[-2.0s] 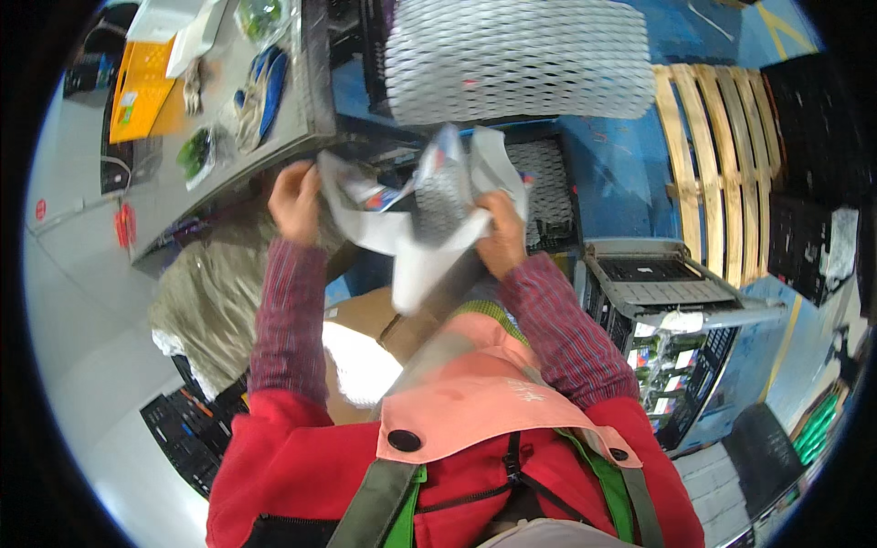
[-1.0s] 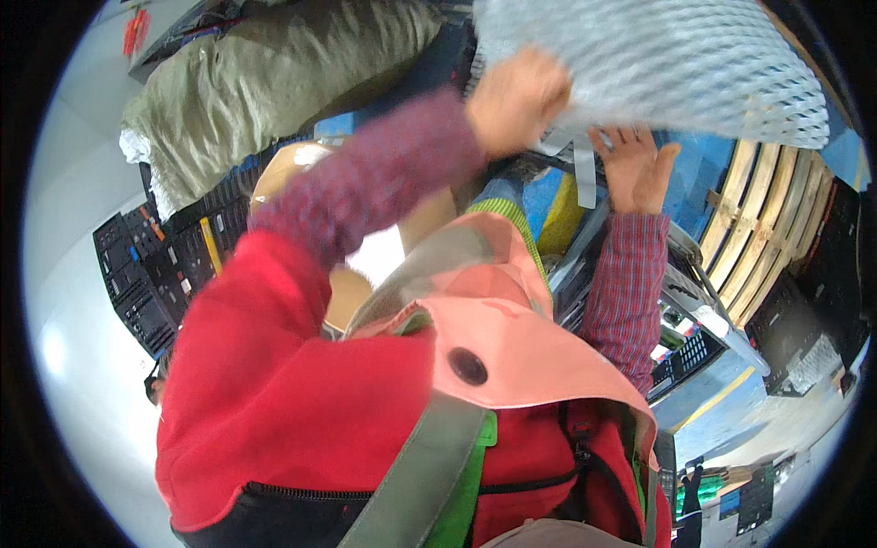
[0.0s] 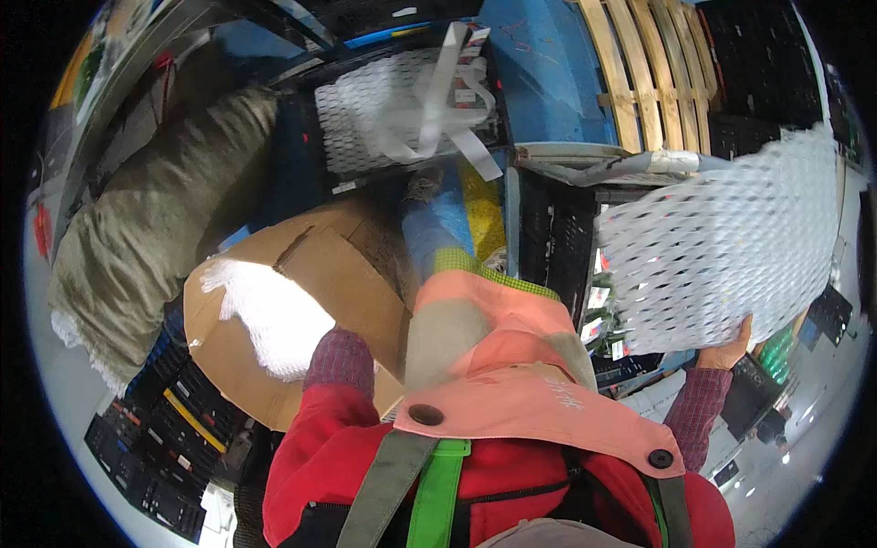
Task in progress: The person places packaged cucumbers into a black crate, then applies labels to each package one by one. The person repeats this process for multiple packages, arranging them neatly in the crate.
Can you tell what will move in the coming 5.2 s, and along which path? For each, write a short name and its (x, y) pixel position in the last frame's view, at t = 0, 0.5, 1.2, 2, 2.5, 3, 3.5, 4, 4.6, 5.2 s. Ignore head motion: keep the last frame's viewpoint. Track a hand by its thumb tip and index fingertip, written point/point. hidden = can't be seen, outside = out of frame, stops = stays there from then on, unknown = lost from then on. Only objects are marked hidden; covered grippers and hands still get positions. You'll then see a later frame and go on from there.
white foam net sheet: (719, 253) (729, 337) (652, 238) (626, 273) (690, 254) (690, 254) (690, 254) (690, 254) (690, 254) hidden
white foam net sheet: (274, 318) (254, 300) (215, 296) (323, 199) (647, 340) (624, 299) (612, 305) (631, 314) (637, 282) (637, 282)
left hand: (324, 269)/(318, 277) (285, 251)/(278, 259) (209, 301)/(200, 315) (460, 86)/(430, 59) (578, 371)/(582, 367) (567, 313)/(565, 310) (611, 225)/(620, 210) (667, 244)/(672, 236) (616, 312)/(616, 307) (453, 201)/(446, 201)
right hand: (748, 317)/(737, 297) (744, 379)/(742, 383) (607, 280)/(616, 261) (584, 289)/(600, 273) (650, 428)/(644, 373) (590, 361)/(585, 359) (564, 368)/(561, 367) (566, 362)/(554, 361) (582, 361)/(569, 360) (500, 225)/(502, 222)

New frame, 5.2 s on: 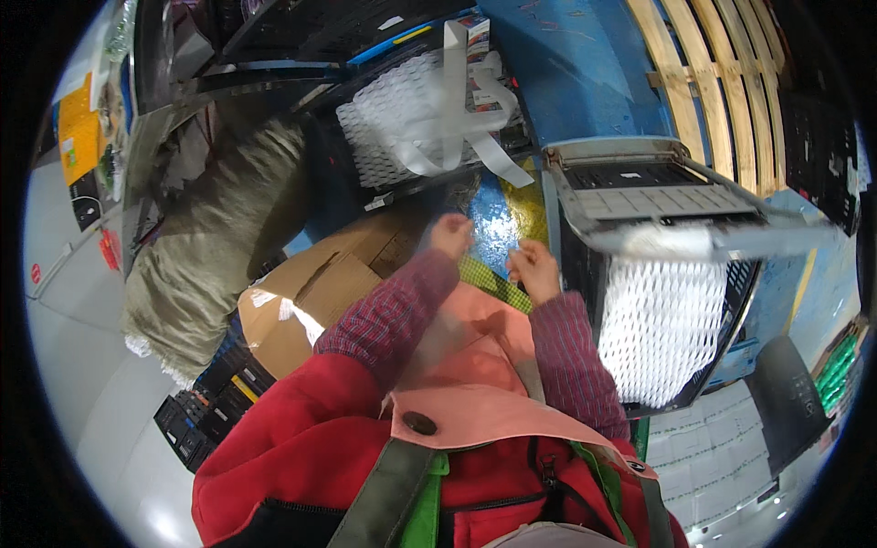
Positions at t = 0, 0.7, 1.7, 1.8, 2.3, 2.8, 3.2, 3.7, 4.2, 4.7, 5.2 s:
white strip of labels: (463, 112) (461, 111) (458, 116) (459, 116) (453, 105) (243, 211) (242, 359) (300, 320) (270, 277) hidden hidden
white foam net sheet: (397, 123) (423, 117) (423, 124) (424, 124) (414, 159) (345, 202) (329, 314) (374, 363) (332, 321) stops
left hand: (471, 221)/(465, 220) (438, 99)/(414, 63) (432, 96)/(415, 66) (431, 95)/(414, 66) (436, 156)/(424, 130) (266, 281)/(267, 256) (281, 419)/(300, 388) (316, 331)/(313, 332) (457, 184)/(453, 173) (512, 190)/(517, 189) (495, 175)/(501, 175)
right hand: (513, 252)/(521, 245) (491, 133)/(528, 147) (481, 127)/(482, 126) (479, 126)/(481, 126) (434, 151)/(435, 136) (288, 298)/(272, 269) (306, 388)/(307, 380) (360, 313)/(353, 285) (499, 137)/(528, 119) (488, 114)/(512, 83) (483, 128)/(500, 98)

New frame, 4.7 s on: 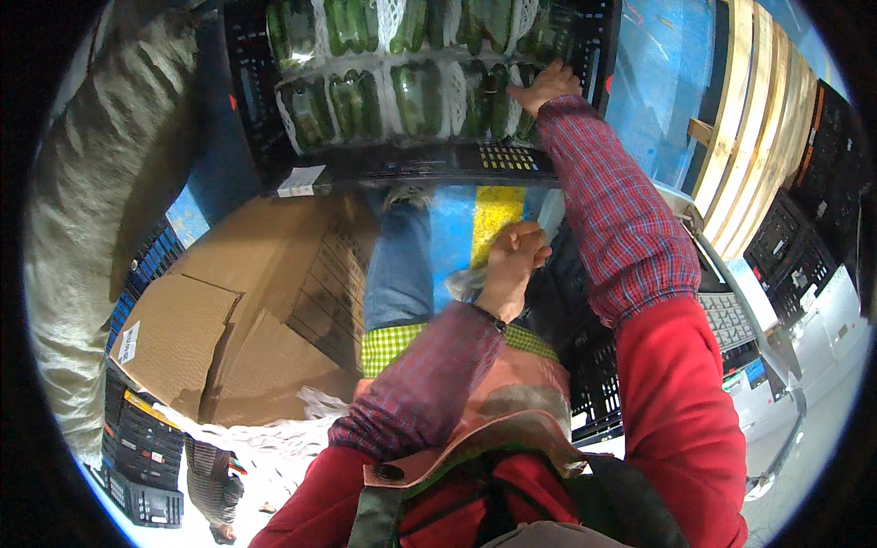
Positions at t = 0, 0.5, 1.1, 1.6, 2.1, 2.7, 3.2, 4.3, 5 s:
pack of cucumbers: (537, 101) (530, 99) (553, 96) (446, 143) (453, 142) (459, 147) (333, 157) (546, 440) (687, 427)
pack of cucumbers: (545, 27) (545, 27) (545, 27) (545, 27) (549, 25) (554, 22) (561, 280) (654, 334) (706, 396)
left hand: (541, 235)/(540, 228) (531, 214)/(532, 209) (510, 196)/(527, 201) (422, 158)/(435, 132) (434, 154)/(445, 131) (444, 156)/(442, 134) (285, 210)/(304, 146) (541, 470)/(543, 404) (697, 414)/(694, 396)
right hand: (511, 87)/(561, 59) (509, 111)/(542, 73) (565, 94)/(590, 87) (546, 131)/(541, 102) (559, 30)/(549, 40) (553, 28)/(566, 41) (546, 311)/(571, 280) (675, 327)/(669, 293) (667, 451)/(681, 402)

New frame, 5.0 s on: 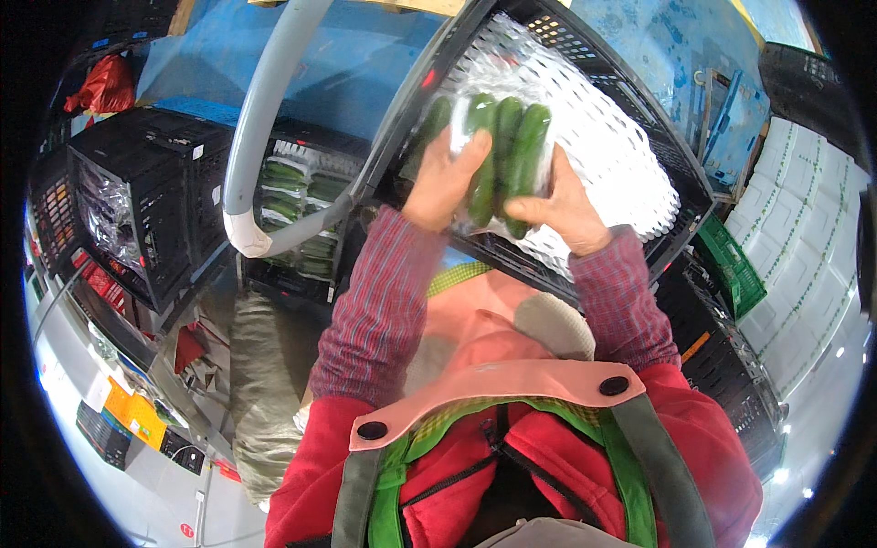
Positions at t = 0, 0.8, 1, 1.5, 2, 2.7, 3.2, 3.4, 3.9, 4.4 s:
pack of cucumbers: (502, 158) (508, 60) (513, 65) (535, 74) (501, 56) (505, 66) stops
pack of cucumbers: (429, 134) (449, 134) (449, 134) (451, 130) (448, 131) (443, 155) stops
pack of cucumbers: (328, 186) (328, 186) (328, 186) (328, 186) (328, 186) (328, 186) (328, 186) (330, 183) (312, 186) (291, 245)
left hand: (483, 137)/(492, 123) (462, 177)/(454, 125) (461, 177)/(453, 125) (462, 178)/(453, 125) (461, 176)/(458, 132) (425, 227)/(406, 209) (315, 235)/(321, 233) (311, 236)/(318, 230) (306, 239)/(318, 232) (303, 232)/(305, 232)
right hand: (511, 207)/(527, 134) (495, 70)/(514, 58) (510, 73)/(523, 66) (541, 114)/(562, 55) (499, 57)/(508, 50) (544, 139)/(549, 129) (329, 202)/(334, 167) (332, 201)/(330, 152) (315, 192)/(310, 168) (278, 225)/(286, 231)

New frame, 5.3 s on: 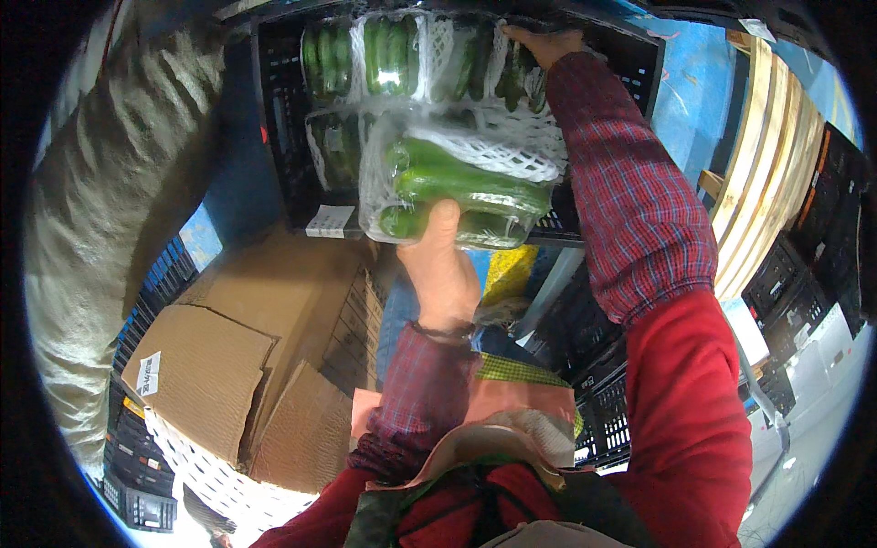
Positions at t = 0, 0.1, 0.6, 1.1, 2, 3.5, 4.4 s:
pack of cucumbers: (459, 185) (459, 183) (437, 192) (282, 403) (615, 503) (618, 409) hidden
pack of cucumbers: (521, 68) (526, 76) (510, 133) (563, 458) (676, 418) stops
left hand: (436, 203)/(423, 175) (438, 202)/(428, 174) (382, 219)/(406, 172) (327, 396)/(344, 362) (638, 513)/(628, 478) (604, 465)/(607, 454) (492, 270)/(509, 272)
right hand: (500, 28)/outside (504, 44)/(536, 7) (522, 127)/(570, 109) (548, 476)/(604, 434) (654, 432)/(655, 419) (616, 415)/(614, 410) (529, 201)/(574, 175)

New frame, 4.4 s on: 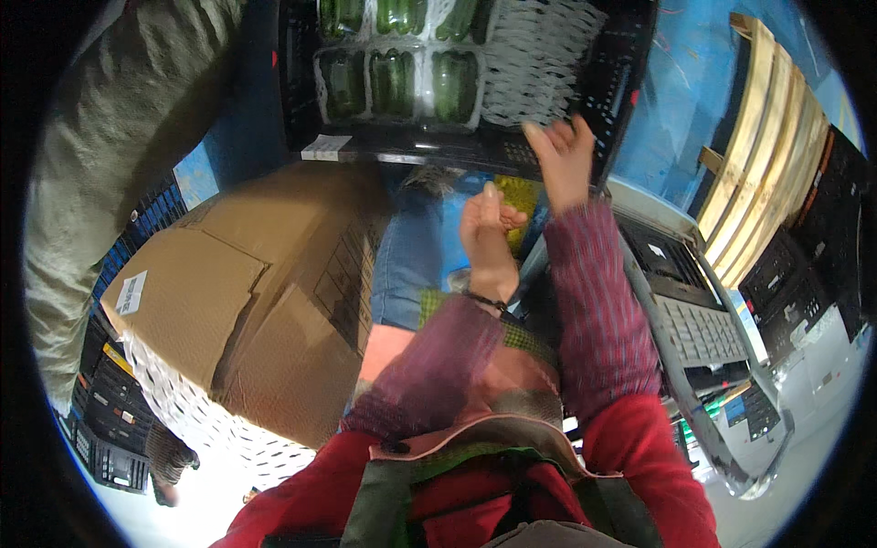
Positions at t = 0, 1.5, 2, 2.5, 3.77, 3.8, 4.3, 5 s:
pack of cucumbers: (455, 86) (494, 158) (451, 136) (453, 138) (495, 441) (509, 445) (591, 446) (595, 406)
pack of cucumbers: (462, 19) (462, 19) (462, 19) (463, 14) (582, 447) (587, 444) (631, 403) (636, 409)
left hand: (486, 189)/(504, 199) (528, 180)/(485, 157) (446, 137)/(407, 128) (445, 133)/(414, 121) (540, 490)/(575, 434) (549, 493)/(580, 446) (608, 468)/(623, 445) (586, 429)/(629, 414)
right hand: (527, 132)/(573, 117) (556, 141)/(512, 141) (498, 22)/(516, 8) outside (593, 460)/(597, 439) (600, 459)/(597, 438) (616, 412)/(600, 388) (624, 406)/(626, 402)

